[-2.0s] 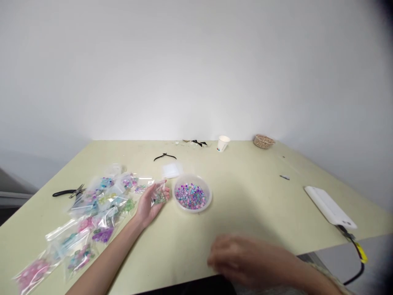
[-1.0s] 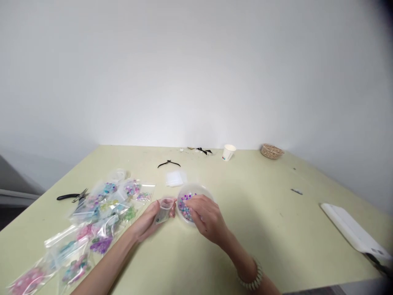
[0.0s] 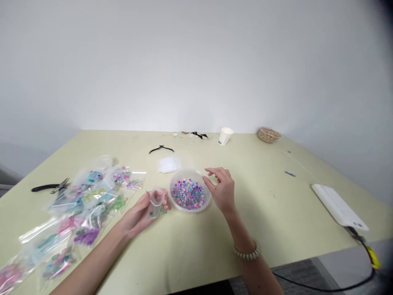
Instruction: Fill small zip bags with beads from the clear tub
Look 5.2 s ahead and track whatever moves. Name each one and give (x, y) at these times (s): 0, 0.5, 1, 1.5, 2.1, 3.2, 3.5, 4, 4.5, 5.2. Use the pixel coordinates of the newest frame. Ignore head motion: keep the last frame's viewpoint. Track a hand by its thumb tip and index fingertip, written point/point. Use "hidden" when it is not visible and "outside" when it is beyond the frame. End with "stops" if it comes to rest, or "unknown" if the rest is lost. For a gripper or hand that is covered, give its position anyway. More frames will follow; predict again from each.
small clear zip bag of green beads: (156, 204) (161, 205) (156, 201) (150, 193) (149, 194) (150, 192) (151, 193) stops
left hand: (150, 193)/(163, 197) (160, 194)/(166, 200) (154, 182)/(166, 182) (145, 180)/(157, 178) (146, 179)/(159, 179) (148, 178)/(160, 180) (149, 180)/(161, 181) stops
right hand: (205, 176)/(203, 170) (194, 184)/(191, 182) (189, 182)/(187, 181) (185, 186)/(185, 185) (184, 184)/(183, 184) (199, 194)/(196, 191) (195, 196)/(193, 192) (198, 193)/(195, 192) (198, 185)/(197, 184) (194, 186)/(193, 191)

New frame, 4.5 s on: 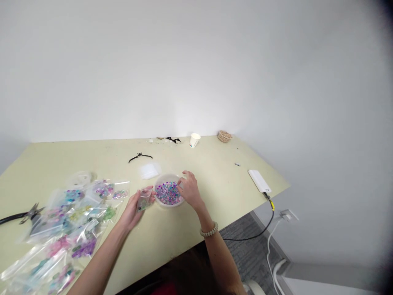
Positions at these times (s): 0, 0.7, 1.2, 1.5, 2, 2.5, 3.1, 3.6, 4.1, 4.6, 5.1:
right hand: (179, 186)/(178, 184) (175, 187)/(175, 191) (175, 188)/(172, 191) (176, 187)/(173, 187) (166, 197)/(165, 199) (169, 199)/(167, 200) (160, 198)/(157, 199) (164, 186)/(169, 188) (168, 185)/(171, 190) (178, 194)/(176, 197) (171, 191)/(173, 191)

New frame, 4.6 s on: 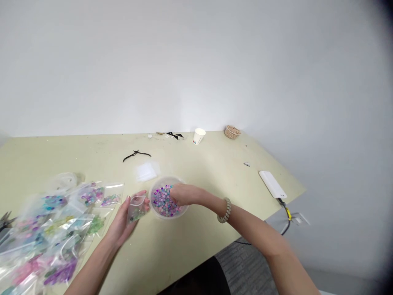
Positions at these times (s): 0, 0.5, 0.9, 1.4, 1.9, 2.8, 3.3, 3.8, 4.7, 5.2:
right hand: (179, 202)/(176, 206) (169, 202)/(171, 201) (176, 184)/(179, 186) (162, 200)/(164, 201) (159, 210)/(155, 208) (167, 206)/(164, 205) (171, 204)/(168, 204) (174, 190)/(177, 194) unknown

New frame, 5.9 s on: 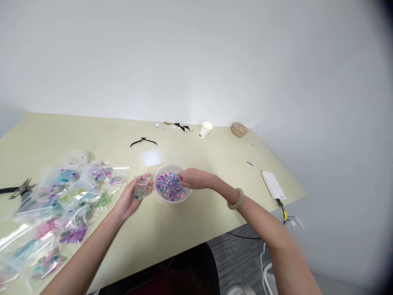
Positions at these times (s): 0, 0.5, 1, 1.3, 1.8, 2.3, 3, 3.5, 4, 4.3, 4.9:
right hand: (181, 183)/(184, 184) (179, 176)/(187, 179) (182, 172)/(185, 179) (162, 193)/(161, 194) (162, 191)/(161, 191) (179, 168)/(181, 176) (180, 183)/(180, 186) (179, 189)/(179, 188) (177, 182)/(177, 185) (186, 177)/(185, 180) (180, 185)/(180, 187)

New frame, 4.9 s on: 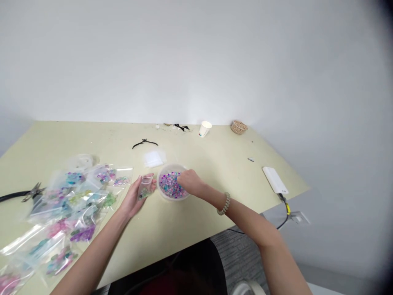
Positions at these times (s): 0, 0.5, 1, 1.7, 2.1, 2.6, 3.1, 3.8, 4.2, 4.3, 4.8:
small clear zip bag of green beads: (146, 188) (145, 188) (144, 188) (141, 187) (141, 188) (142, 188) (143, 187) (167, 213) (169, 205) (166, 209) (164, 256)
left hand: (145, 175)/(152, 176) (145, 176)/(153, 176) (143, 176)/(151, 177) (137, 173)/(143, 173) (139, 176)/(144, 175) (139, 175)/(146, 176) (138, 174)/(146, 170) (172, 206)/(180, 202) (167, 198)/(175, 199) (165, 201)/(171, 202) (162, 236)/(164, 245)
right hand: (182, 183)/(182, 185) (162, 174)/(164, 174) (147, 174)/(148, 177) (135, 157)/(134, 163) (132, 163)/(131, 167) (134, 162)/(128, 169) (153, 181)/(146, 177) (154, 228)/(153, 235) (167, 213)/(162, 216) (168, 211)/(167, 213) (164, 236)/(172, 250)

